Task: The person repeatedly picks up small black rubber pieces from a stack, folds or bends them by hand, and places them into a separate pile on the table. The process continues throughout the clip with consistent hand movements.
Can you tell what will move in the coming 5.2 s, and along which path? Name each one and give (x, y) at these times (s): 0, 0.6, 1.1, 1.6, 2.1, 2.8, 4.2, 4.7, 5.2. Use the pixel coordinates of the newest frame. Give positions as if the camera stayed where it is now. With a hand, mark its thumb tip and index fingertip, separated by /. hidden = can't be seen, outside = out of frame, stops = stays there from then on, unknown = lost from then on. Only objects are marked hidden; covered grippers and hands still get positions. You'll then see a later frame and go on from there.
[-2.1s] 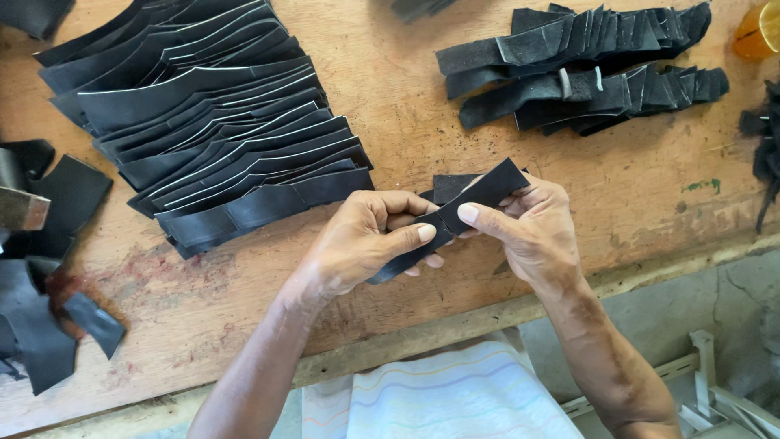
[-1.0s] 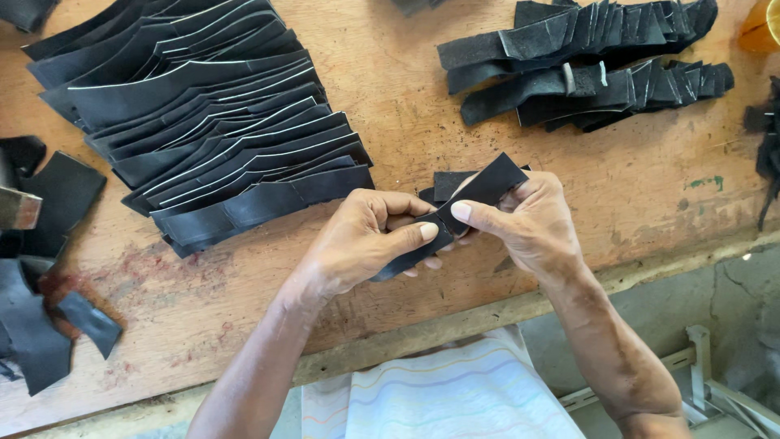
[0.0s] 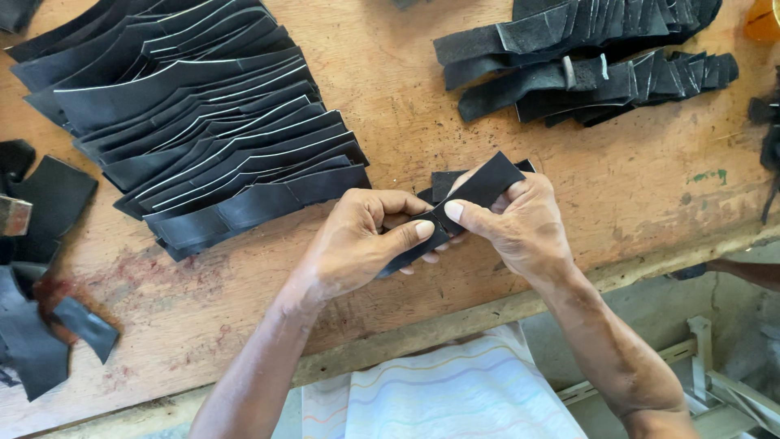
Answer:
long black seamed rubber strip: (442, 219) (448, 219) (436, 224) (450, 232) (452, 233) (454, 233) (449, 234) (450, 235) (462, 239)
left hand: (432, 227)/(441, 224) (441, 227)/(446, 226) (421, 224)/(417, 206) (434, 227)/(418, 181) (436, 225)/(432, 205) (438, 226)/(437, 202) (438, 229)/(440, 213) (442, 226)/(444, 215) (459, 241)/(459, 218)
right hand: (454, 207)/(455, 201) (452, 215)/(457, 192) (461, 245)/(448, 228) (469, 230)/(465, 230) (475, 233)/(471, 233) (475, 229)/(473, 231) (464, 238)/(459, 228) (464, 236)/(465, 227) (467, 256)/(457, 258)

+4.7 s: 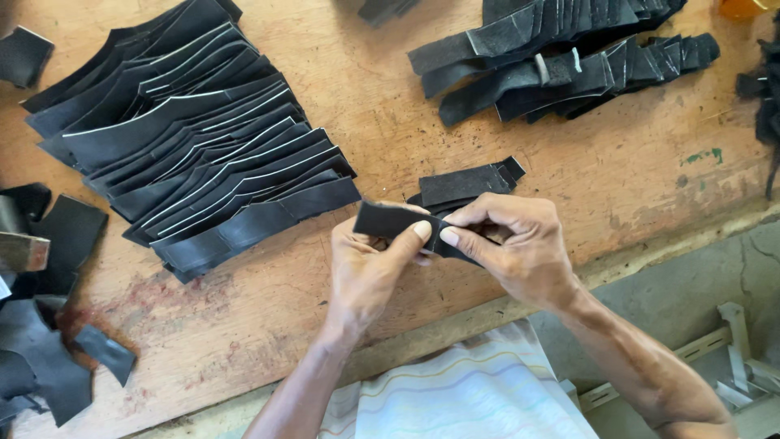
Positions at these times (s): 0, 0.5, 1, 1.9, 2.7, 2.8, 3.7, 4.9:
long black seamed rubber strip: (435, 235) (444, 237) (447, 240) (452, 226) (298, 243) (272, 227) (269, 219) (261, 227)
black rubber strip piece: (461, 183) (461, 183) (461, 183) (461, 183) (461, 183) (461, 183) (457, 189) (441, 178)
left hand: (426, 228)/(428, 217) (444, 240)/(442, 219) (442, 241)/(430, 209) (454, 236)/(450, 203) (280, 257)/(293, 218) (254, 241)/(258, 197) (300, 205)/(286, 162) (441, 176)/(441, 117)
right hand: (449, 236)/(450, 227) (454, 255)/(446, 257) (463, 253)/(458, 240) (489, 225)/(478, 217) (465, 218)/(469, 196) (478, 198)/(485, 176) (479, 184)/(480, 132) (494, 184)/(503, 130)

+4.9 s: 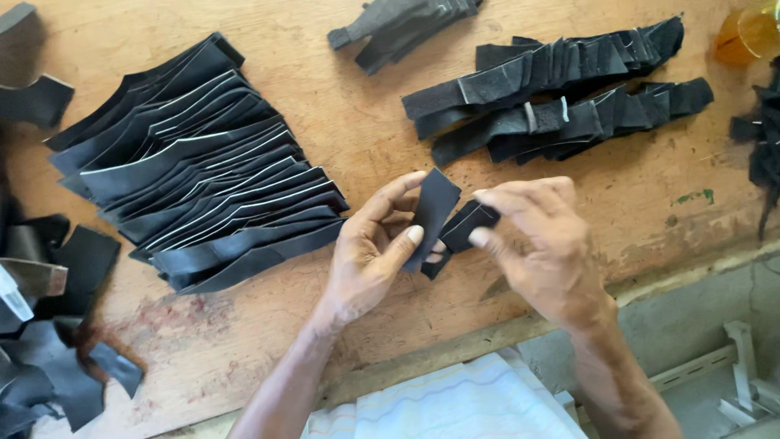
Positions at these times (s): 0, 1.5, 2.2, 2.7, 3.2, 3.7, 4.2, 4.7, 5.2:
black rubber strip piece: (430, 217) (407, 285) stops
black rubber strip piece: (469, 224) (507, 253) (473, 242) (471, 247) (463, 243) (460, 241) stops
left hand: (422, 232)/(424, 177) (413, 286)/(403, 267) (414, 279)/(431, 265) (412, 276)/(429, 263) (414, 279)/(429, 264) (414, 276)/(429, 258) (413, 276)/(429, 258) (406, 270)/(426, 259) (409, 269)/(427, 262)
right hand: (472, 240)/(479, 194) (494, 262)/(497, 244) (463, 258)/(472, 209) (455, 263)/(466, 212) (443, 264)/(454, 205) (440, 263)/(451, 203) (438, 263)/(449, 203) stops

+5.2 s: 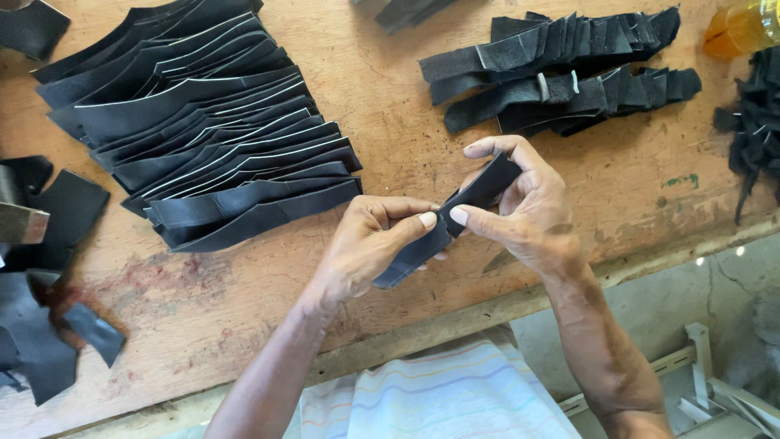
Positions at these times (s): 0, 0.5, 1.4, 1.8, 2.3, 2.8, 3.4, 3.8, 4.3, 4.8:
black rubber strip piece: (413, 252) (410, 253) (413, 254) (414, 252) (457, 262) (487, 258) (492, 253) (490, 250) (479, 249) (475, 245)
black rubber strip piece: (483, 188) (476, 182) (476, 178) (476, 177) (412, 166) (399, 192) (402, 188) (400, 187) (396, 185) (392, 188)
left hand: (432, 217)/(448, 215) (438, 226)/(445, 197) (436, 225)/(436, 186) (435, 224)/(438, 192) (433, 220)/(428, 195) (435, 220)/(416, 195) (437, 213)/(427, 192) (433, 209)/(425, 186) (431, 210)/(421, 189) (432, 209)/(418, 187)
right hand: (457, 213)/(472, 151) (465, 209)/(471, 158) (456, 207)/(467, 152) (454, 208)/(467, 150) (455, 241)/(457, 195) (466, 233)/(458, 222) (470, 223)/(464, 217) (471, 220)/(463, 214) (462, 222)/(451, 219) (456, 216)/(449, 218)

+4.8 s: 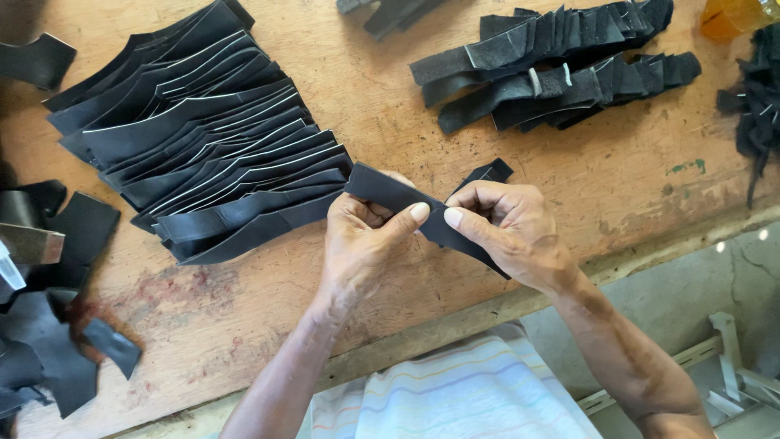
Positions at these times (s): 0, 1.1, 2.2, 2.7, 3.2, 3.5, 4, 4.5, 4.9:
black rubber strip piece: (469, 244) (417, 255) (416, 256) (235, 258) (220, 252) stops
black rubber strip piece: (388, 191) (456, 172) (473, 207) (325, 229) (317, 220) (313, 215) stops
tapered black rubber piece: hidden hidden hidden (447, 226) (447, 226) (453, 223) (463, 219) (465, 231) (467, 271)
short black rubber rectangle: hidden hidden hidden (479, 193) (479, 193) (482, 202) (502, 188) (551, 165) (524, 185)
left hand: (426, 210)/(412, 189) (436, 240)/(440, 231) (435, 228)/(448, 228) (297, 261)/(286, 246) (379, 238)/(367, 216) (470, 234)/(470, 180) (448, 233)/(450, 210) (479, 238)/(483, 231) (470, 278)/(490, 258)
right hand: (451, 215)/(445, 218) (481, 207)/(462, 206) (442, 225)/(441, 213) (497, 206)/(498, 182) (507, 193)/(506, 157) (487, 216)/(483, 177) (514, 177)/(508, 177) (574, 154)/(566, 151) (524, 195)/(533, 166)

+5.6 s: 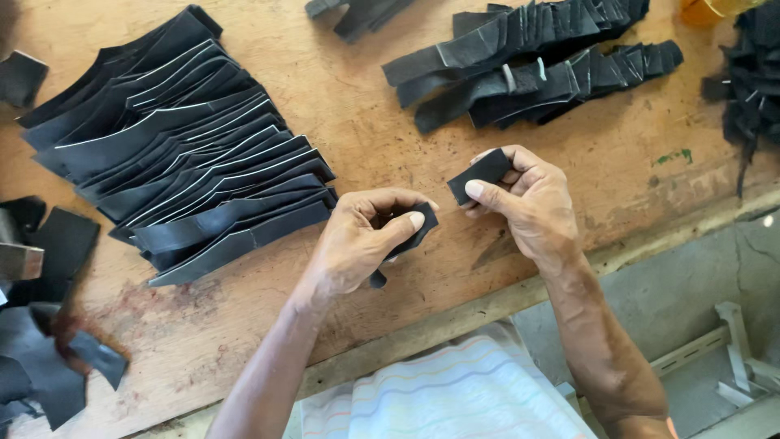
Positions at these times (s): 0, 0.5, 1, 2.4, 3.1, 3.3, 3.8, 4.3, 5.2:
tapered black rubber piece: (408, 234) (408, 237) (405, 225) (405, 246) (406, 246) (405, 247) (402, 249) (403, 252) (404, 246)
short black rubber rectangle: (479, 176) (477, 186) (477, 179) (466, 190) (464, 191) (463, 191) (454, 193) (455, 193) (453, 186)
left hand: (421, 218)/(433, 212) (421, 218)/(432, 203) (362, 165)/(423, 187) (421, 221)/(430, 214) (423, 222)/(431, 212) (421, 220)/(431, 217) (419, 218)/(430, 222) (423, 225)/(429, 232) (403, 190)/(428, 221)
right hand: (475, 185)/(479, 164) (466, 193)/(467, 174) (472, 180)/(466, 167) (452, 201)/(453, 176) (449, 202)/(450, 177) (446, 202)/(448, 177) (445, 205)/(441, 185) (446, 209)/(443, 200) (451, 188)/(439, 186)

